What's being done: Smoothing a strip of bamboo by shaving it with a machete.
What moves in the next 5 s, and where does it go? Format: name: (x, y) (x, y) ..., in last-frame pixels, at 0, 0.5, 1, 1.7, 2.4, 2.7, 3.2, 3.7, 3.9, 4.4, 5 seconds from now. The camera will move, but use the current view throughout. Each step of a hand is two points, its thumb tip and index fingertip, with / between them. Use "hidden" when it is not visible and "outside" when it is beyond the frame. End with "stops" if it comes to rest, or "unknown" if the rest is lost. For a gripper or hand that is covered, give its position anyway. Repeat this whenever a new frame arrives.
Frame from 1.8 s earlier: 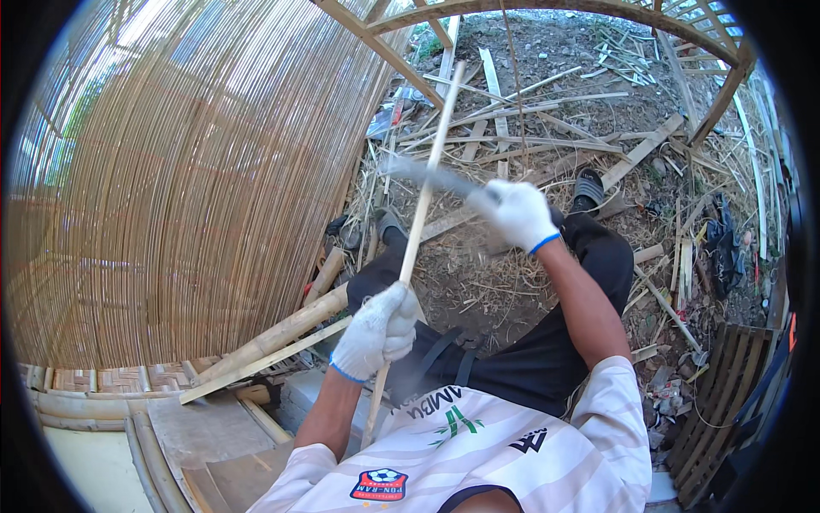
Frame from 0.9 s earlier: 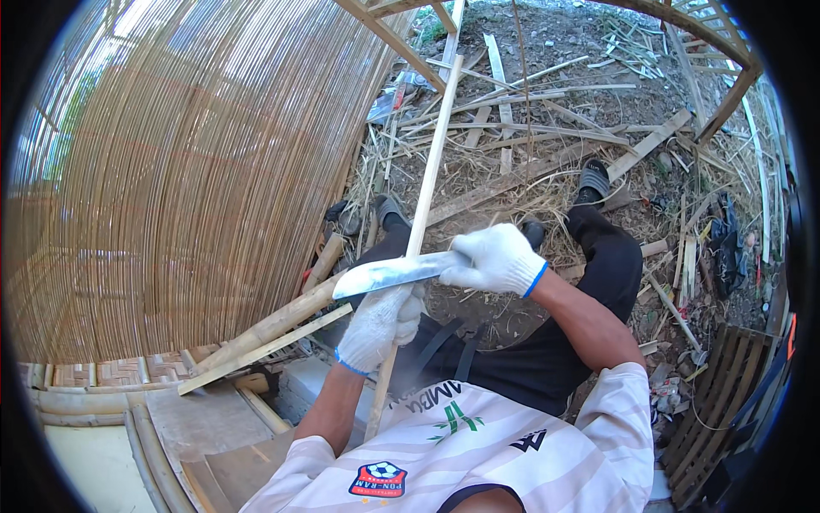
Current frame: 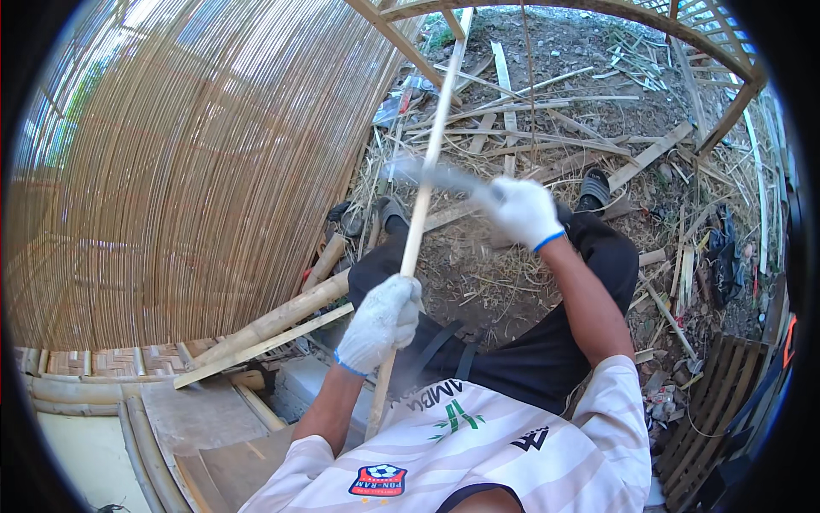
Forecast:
long pale bamboo strip: (413, 246) (411, 243) (412, 247) (414, 247) (407, 252) (399, 237) (412, 253) (416, 256) (418, 254) (410, 254) (405, 266)
black-handled steel machete: (468, 186) (434, 257) (460, 208) (481, 176) (512, 136) (477, 181) (471, 170) (471, 178) (470, 191) (466, 191) (485, 164)
left hand: (411, 281)/(417, 299) (413, 277)/(418, 288) (409, 283)/(422, 289) (407, 282)/(417, 284) (402, 282)/(411, 278) (397, 270)/(409, 268) (407, 281)/(416, 282) (410, 294)/(417, 297) (408, 295)/(417, 299) (400, 297)/(404, 305) (382, 319)/(391, 322)
right hand: (474, 201)/(499, 199) (439, 272)/(465, 252) (475, 222)/(492, 224) (478, 196)/(501, 203) (523, 151)/(536, 174) (486, 196)/(503, 206) (480, 181)/(499, 194) (480, 192)/(496, 198) (482, 207)/(501, 209) (472, 201)/(498, 199) (488, 172)/(503, 181)

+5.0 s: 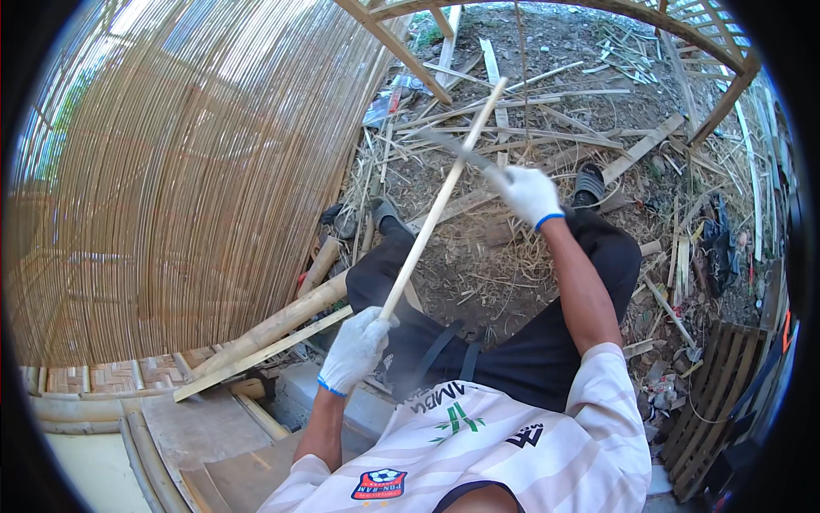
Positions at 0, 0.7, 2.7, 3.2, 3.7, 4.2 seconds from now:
long pale bamboo strip: (407, 269) (199, 253) (353, 192) (354, 192) (368, 204) (376, 201)
black-handled steel machete: (484, 164) (550, 187) (456, 227) (432, 216) (447, 221) (456, 223)
left hand: (387, 324)/(395, 326) (202, 270)/(210, 239) (359, 167)/(378, 185) (363, 171)/(378, 195) (373, 183)/(385, 207) (371, 187)/(383, 210)
right hand: (488, 172)/(502, 180) (549, 187)/(543, 213) (448, 226)/(457, 238) (429, 220)/(434, 231) (443, 222)/(447, 236) (451, 226)/(455, 243)

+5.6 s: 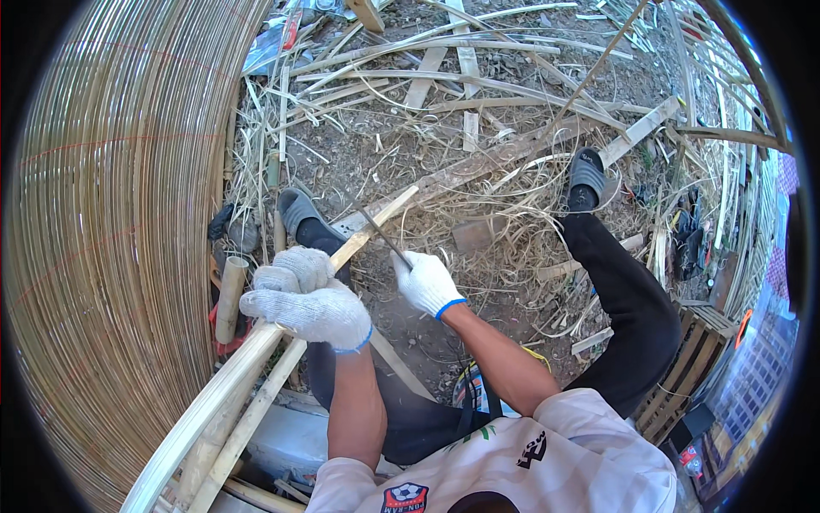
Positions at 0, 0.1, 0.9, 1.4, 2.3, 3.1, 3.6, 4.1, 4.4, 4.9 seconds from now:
long pale bamboo strip: (275, 323) (275, 325) (255, 308) outside (547, 487) (531, 458) (510, 377) (463, 417) (462, 408) (487, 408)
black-handled steel machete: (395, 249) (406, 248) (451, 242) (549, 279) (752, 412) (739, 379) (559, 330) (650, 235) (526, 348) (576, 323)
left hand: (234, 294)/(293, 295) (234, 292)/(291, 295) (240, 275)/(287, 276) outside/(306, 502) (521, 512)/(499, 492) (545, 464)/(540, 440) (531, 377)/(510, 360) (480, 418)/(464, 404) (482, 405)/(469, 396) (492, 418)/(484, 411)
right hand: (394, 256)/(399, 270) (402, 244)/(406, 257) (433, 244)/(441, 253) (536, 288)/(518, 295) (739, 429)/(733, 405) (729, 400)/(717, 375) (570, 354)/(568, 326) (651, 265)/(614, 249) (539, 367)/(543, 340) (583, 354)/(575, 318)

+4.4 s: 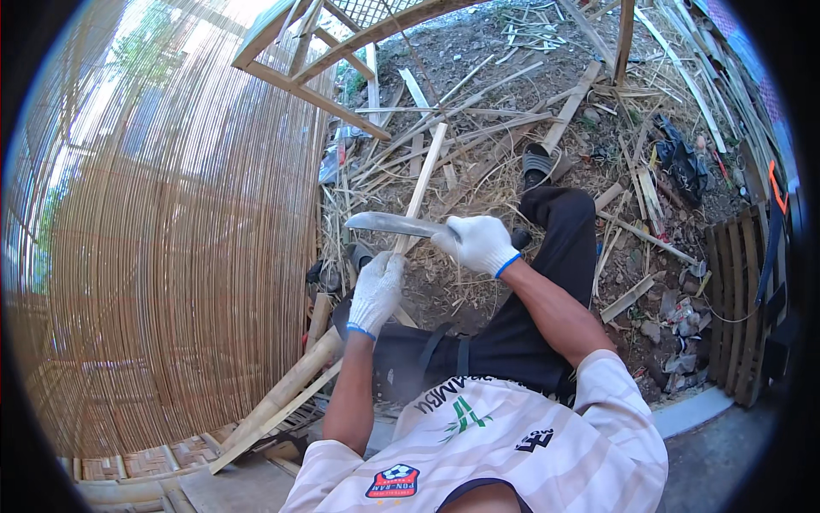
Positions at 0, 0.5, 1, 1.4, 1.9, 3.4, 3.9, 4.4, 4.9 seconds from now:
long pale bamboo strip: (392, 267) (398, 256) (390, 261) (373, 285) (378, 290) (412, 297) stops
black-handled steel machete: (425, 230) (445, 204) (441, 192) (454, 172) (448, 170) (439, 216) (438, 210) (439, 203) (445, 186)
left hand: (398, 257)/(403, 267) (401, 261)/(410, 273) (393, 260)/(395, 268) (376, 288)/(380, 301) (375, 298)/(378, 311) (437, 223)/(442, 225) (435, 218)/(440, 226) (435, 214)/(441, 221) (441, 200)/(444, 218)
right hand: (436, 238)/(455, 236) (452, 215)/(471, 216) (449, 199)/(474, 201) (467, 187)/(475, 193) (457, 180)/(474, 191) (444, 229)/(467, 217) (440, 225)/(467, 211) (439, 219)/(471, 207) (449, 202)/(477, 199)

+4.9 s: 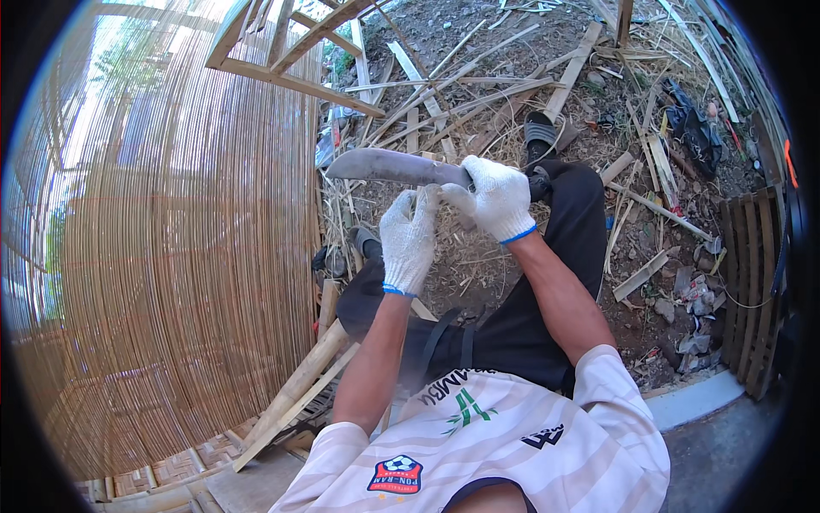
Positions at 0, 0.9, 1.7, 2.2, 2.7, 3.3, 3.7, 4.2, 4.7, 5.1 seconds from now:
black-handled steel machete: (433, 172) (432, 200) (432, 178) (491, 133) (434, 214) (435, 206) (439, 184) (436, 192) (438, 190) (439, 179)
left hand: (429, 188)/(435, 207) (420, 213)/(422, 207) (419, 190)/(419, 210) (425, 212)/(435, 214) (430, 227)/(433, 217) (422, 218)/(429, 218) (426, 208)/(431, 217) (420, 208)/(428, 214) (425, 198)/(428, 199) (427, 188)/(428, 203)
right hand: (438, 190)/(471, 182) (436, 214)/(465, 202) (431, 198)/(465, 190) (482, 146)/(495, 152) (440, 227)/(466, 218) (434, 225)/(466, 213) (436, 202)/(469, 197) (434, 206)/(466, 204) (437, 206)/(469, 204) (440, 197)/(470, 193)

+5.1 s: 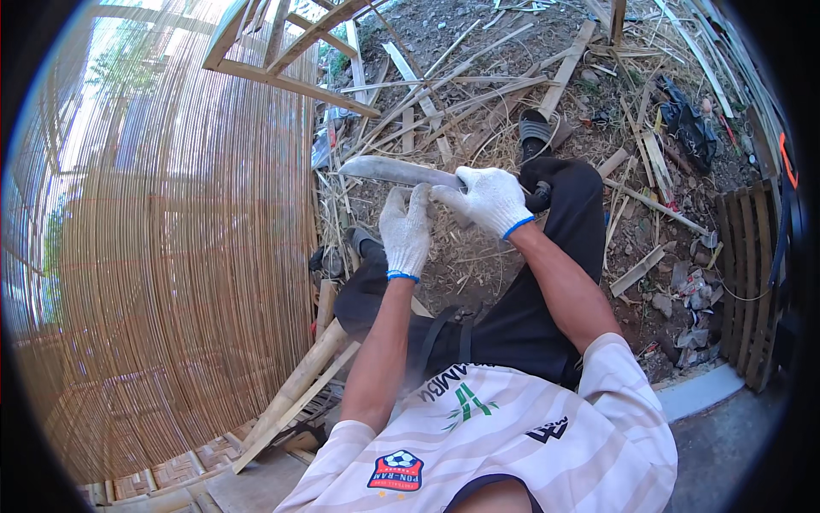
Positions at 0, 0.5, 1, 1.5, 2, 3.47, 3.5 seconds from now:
black-handled steel machete: (436, 177) (439, 185) (439, 185) (434, 165) (437, 187) (435, 205) (435, 205)
left hand: (423, 185)/(425, 201) (428, 196)/(428, 198) (427, 196)/(423, 196) (434, 196)/(435, 203) (430, 193)/(432, 196) (429, 215)/(426, 217) (429, 214)/(426, 215)
right hand: (436, 194)/(467, 190) (442, 199)/(470, 197) (440, 201)/(469, 198) (438, 182)/(467, 184) (441, 206)/(469, 199) (437, 223)/(466, 210) (436, 223)/(466, 210)

